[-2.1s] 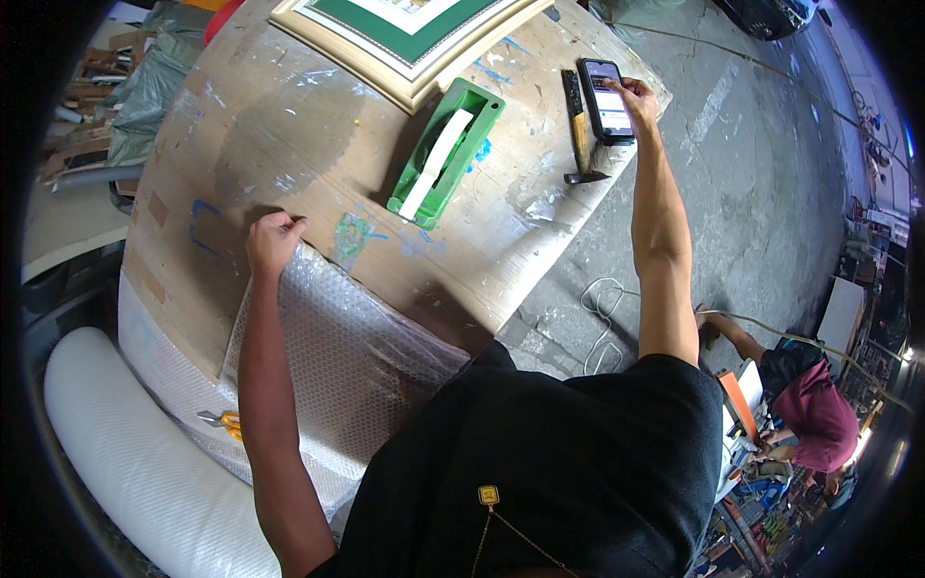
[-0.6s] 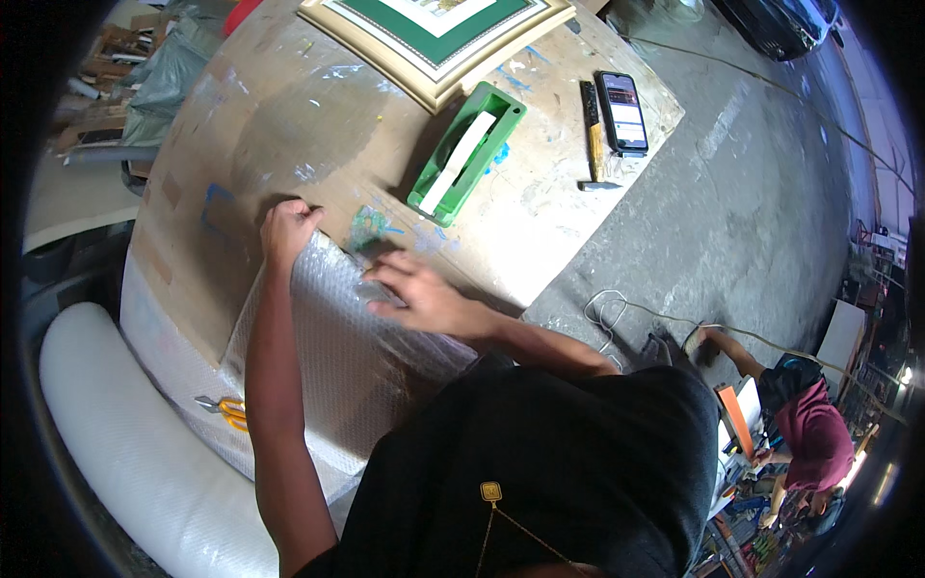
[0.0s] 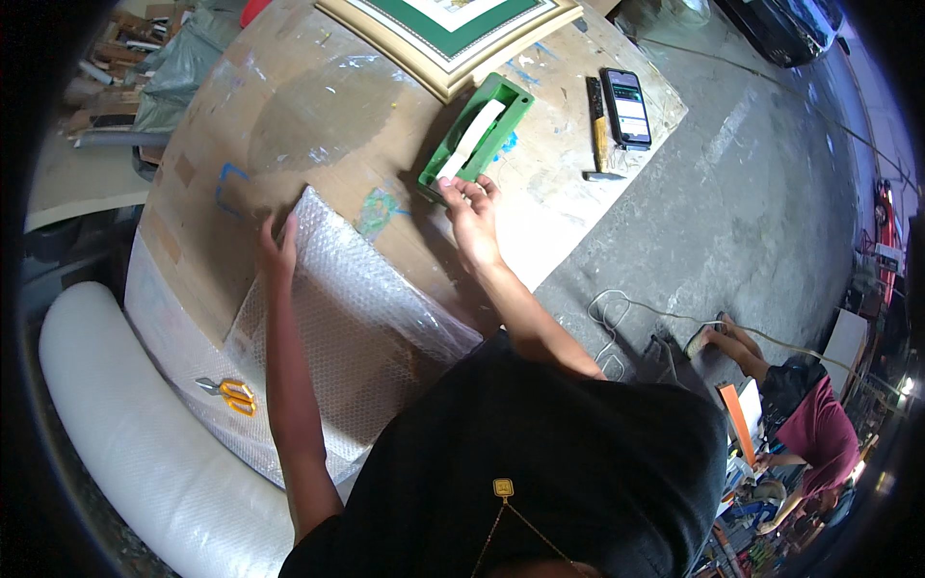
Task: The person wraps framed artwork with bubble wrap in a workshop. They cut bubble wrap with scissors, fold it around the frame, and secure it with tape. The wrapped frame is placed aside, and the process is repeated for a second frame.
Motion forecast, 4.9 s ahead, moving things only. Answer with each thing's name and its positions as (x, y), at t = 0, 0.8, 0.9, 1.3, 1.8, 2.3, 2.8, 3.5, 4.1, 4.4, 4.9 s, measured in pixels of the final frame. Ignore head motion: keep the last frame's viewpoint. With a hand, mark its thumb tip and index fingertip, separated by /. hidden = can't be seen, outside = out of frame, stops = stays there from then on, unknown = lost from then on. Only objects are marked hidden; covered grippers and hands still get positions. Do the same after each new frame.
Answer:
bubble-wrapped picture frame with red mat: (351, 321) (361, 319) (361, 327) (351, 338) (363, 355) (355, 352) (364, 339) (345, 372) (244, 285) (282, 300) (335, 357)
strip of clear tape: (447, 179) (450, 201) (460, 223) (448, 303) (470, 338) (481, 328) hidden hidden hidden hidden hidden
left hand: (296, 216)/(276, 211) (312, 239)/(283, 239) (319, 240)/(290, 232) (439, 293)/(442, 285) (452, 355)/(458, 336) (461, 349)/(458, 339) (471, 334)/(464, 301) (301, 443)/(307, 421) (226, 397)/(232, 379) (241, 394)/(260, 377) (323, 443)/(314, 420)
right hand: (447, 183)/(451, 183) (454, 207)/(469, 194) (469, 241)/(471, 235) (444, 313)/(450, 305) (474, 347)/(502, 324) (484, 330)/(491, 332) (490, 320)/(480, 324) (427, 321)/(425, 299) (273, 192)/(301, 165) (310, 200)/(343, 208) (363, 264)/(383, 254)

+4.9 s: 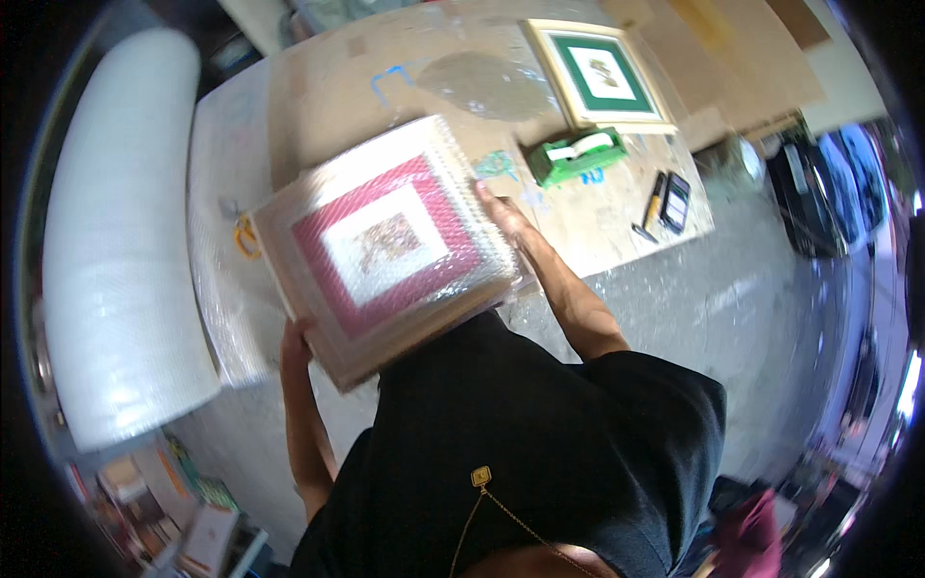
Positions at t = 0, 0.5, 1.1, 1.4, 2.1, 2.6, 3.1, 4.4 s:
bubble-wrapped picture frame with red mat: (386, 247) (326, 226) (474, 81) (466, 63) (556, 53) (532, 47) stops
gold picture frame with green mat: (601, 74) (609, 78) (587, 84) (592, 78) (666, 49) (604, 52) (592, 55) (588, 50)
left hand: (308, 319)/(308, 300) (257, 357)/(270, 329) (413, 148)/(403, 152) (397, 122)/(386, 115) (505, 64)/(501, 64) (546, 54)/(538, 66) (537, 62)/(526, 72) (347, 264)/(342, 252)
right hand: (478, 185)/(476, 200) (642, 123)/(634, 128) (626, 130)/(625, 136) (635, 119)/(635, 118) (703, 97)/(704, 93) (636, 105)/(637, 101) (631, 111)/(625, 120) (318, 151)/(310, 149)

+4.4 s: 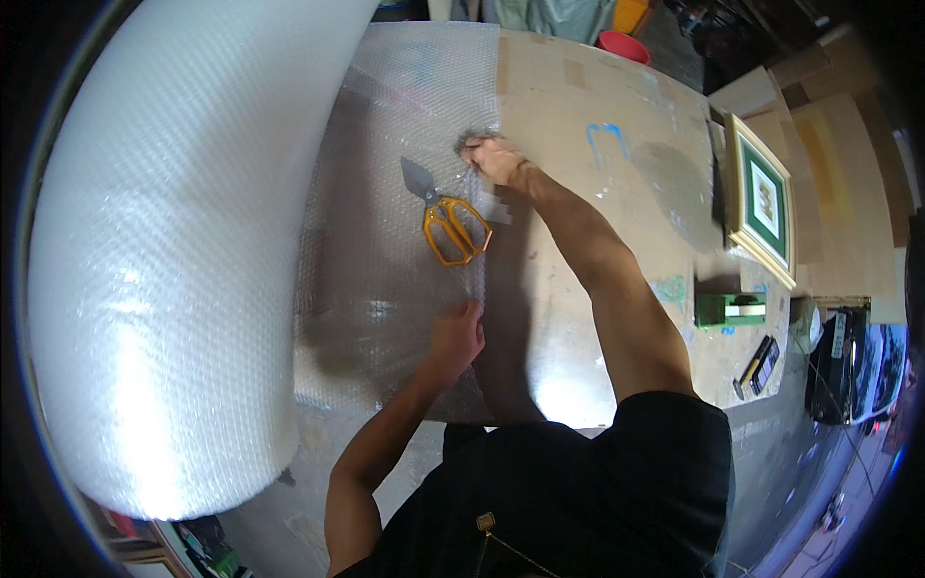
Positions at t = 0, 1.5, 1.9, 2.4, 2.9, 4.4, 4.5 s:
orange-handled scissors: (445, 217) (445, 217) (445, 217) (445, 217) (445, 217) (722, 385) (723, 384)
large roll of bubble wrap: (181, 246) (181, 246) (304, 305) (199, 207) (187, 177) (219, 126) (219, 126)
sheet of bubble wrap: (405, 231) (539, 281) (526, 229) stops
left hand: (477, 325)/(478, 310) (623, 544)/(621, 561) unknown
right hand: (478, 168)/(472, 161) (624, 271)/(644, 231) (577, 310)/(573, 245) (274, 271)/(284, 163) (511, 271)/(521, 242) (697, 410)/(716, 396) (698, 411)/(716, 398)

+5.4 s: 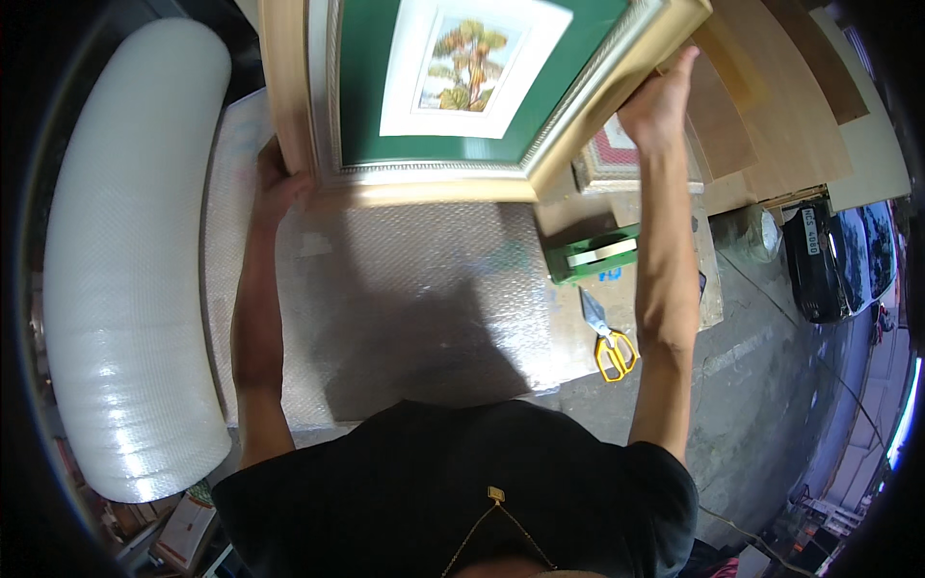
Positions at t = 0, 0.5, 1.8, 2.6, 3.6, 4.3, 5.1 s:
gold picture frame with green mat: (462, 65) (391, 218) (405, 216) stops
orange-handled scissors: (608, 341) (608, 341) (608, 341) (585, 401) (317, 459) (304, 441) (270, 311)
sheet of bubble wrap: (405, 289) (405, 289) (405, 289) (364, 340) (359, 364) (363, 350) (384, 335)
left hand: (307, 173)/(308, 136) (285, 176)/(307, 171) (294, 280)/(298, 281) (326, 418)/(333, 423) (324, 425)/(324, 424) (314, 430)/(327, 420) (308, 433)/(316, 427)
right hand: (694, 55)/(628, 42) (517, 254)/(515, 199) (546, 300)/(549, 290) (571, 394)/(577, 379) (314, 454)/(328, 445) (306, 435)/(318, 436) (267, 287)/(294, 299)

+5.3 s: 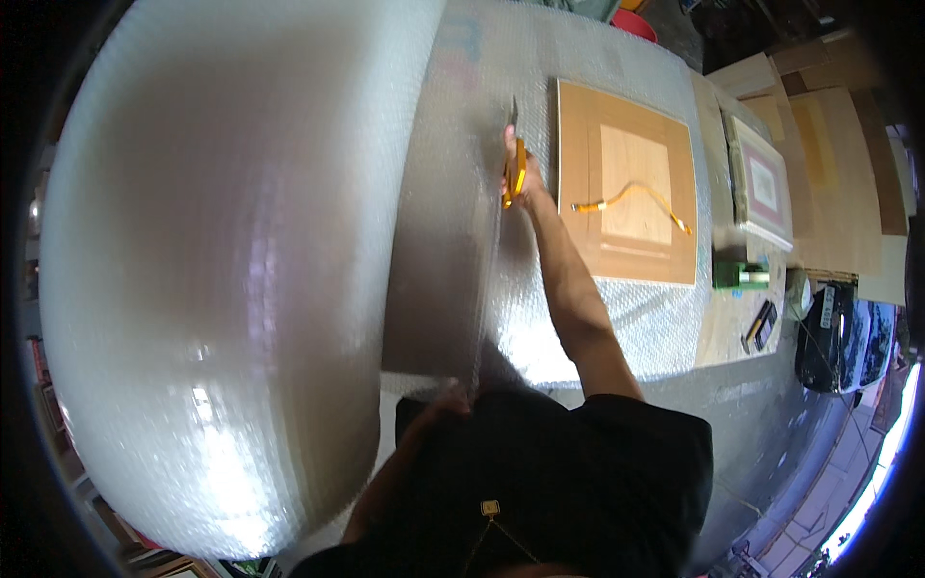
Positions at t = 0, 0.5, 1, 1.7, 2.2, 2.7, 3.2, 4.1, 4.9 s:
gold picture frame with green mat: (633, 184) (633, 184) (633, 184) (633, 184) (618, 182) (613, 176) (613, 176) (613, 176) (594, 203)
orange-handled scissors: (515, 156) (528, 20) outside (717, 244) stops
sheet of bubble wrap: (600, 296) (587, 131) (537, 176) (595, 306) (595, 306) (598, 305) (596, 293) (604, 298) (592, 319)
left hand: (448, 363)/(454, 357) (407, 291)/(409, 289) (390, 294)/(391, 293) (481, 342)/(474, 333) (548, 227)/(527, 217) (491, 335)/(468, 318) (467, 341)/(463, 339) (453, 295)/(447, 292) (500, 276)/(506, 254)
right hand: (510, 127)/(502, 160) outside/(516, 28) outside (704, 237)/(703, 253) (676, 250)/(678, 249) (687, 341)/(688, 335) (682, 250)/(689, 240) (677, 318)/(678, 316) (646, 339)/(647, 342)

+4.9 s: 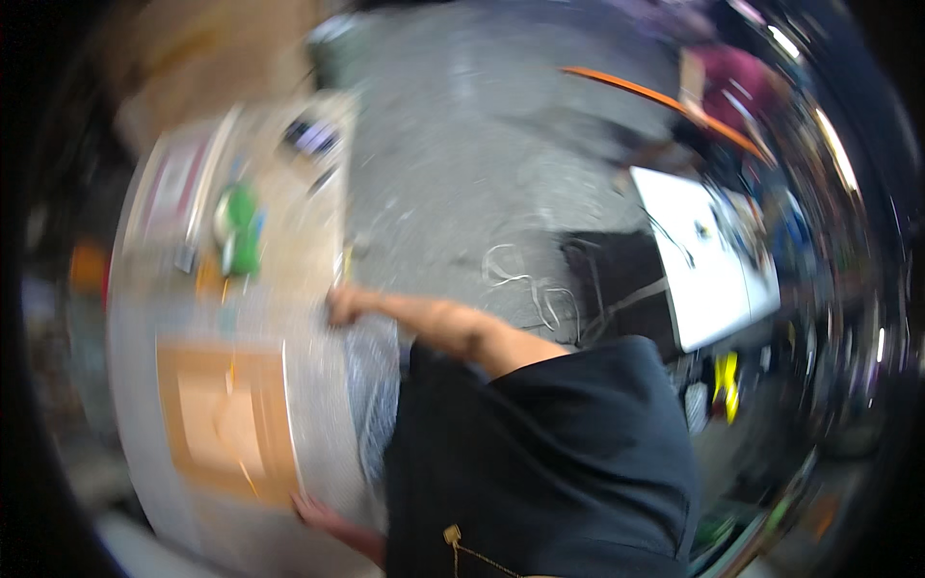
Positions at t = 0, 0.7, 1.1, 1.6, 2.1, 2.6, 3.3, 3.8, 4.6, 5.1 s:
gold picture frame with green mat: (224, 419) (225, 415) (225, 415) (221, 399) (214, 404) (209, 402) (209, 400) (214, 400) (208, 396) (214, 382)
sheet of bubble wrap: (321, 405) (323, 410) (324, 426) (322, 430) (323, 446) (333, 449) (336, 456) (338, 447) (264, 478) (245, 479)
left hand: (306, 498)/(288, 496) (337, 515)/(340, 531) (308, 517)/(316, 514) (336, 472)/(315, 479) (405, 498)/(396, 509) (410, 477)/(402, 490) (400, 498)/(407, 502) (408, 475)/(412, 465) (264, 500)/(264, 501) (229, 503)/(232, 493)
right hand: (332, 326)/(337, 319) (350, 304)/(350, 295) (300, 443)/(271, 445) (304, 473)/(298, 484) (303, 487)/(292, 480) (299, 483)/(289, 480) (300, 480)/(289, 479) (301, 480)/(291, 480) (263, 476)/(259, 484) (236, 475)/(231, 476)

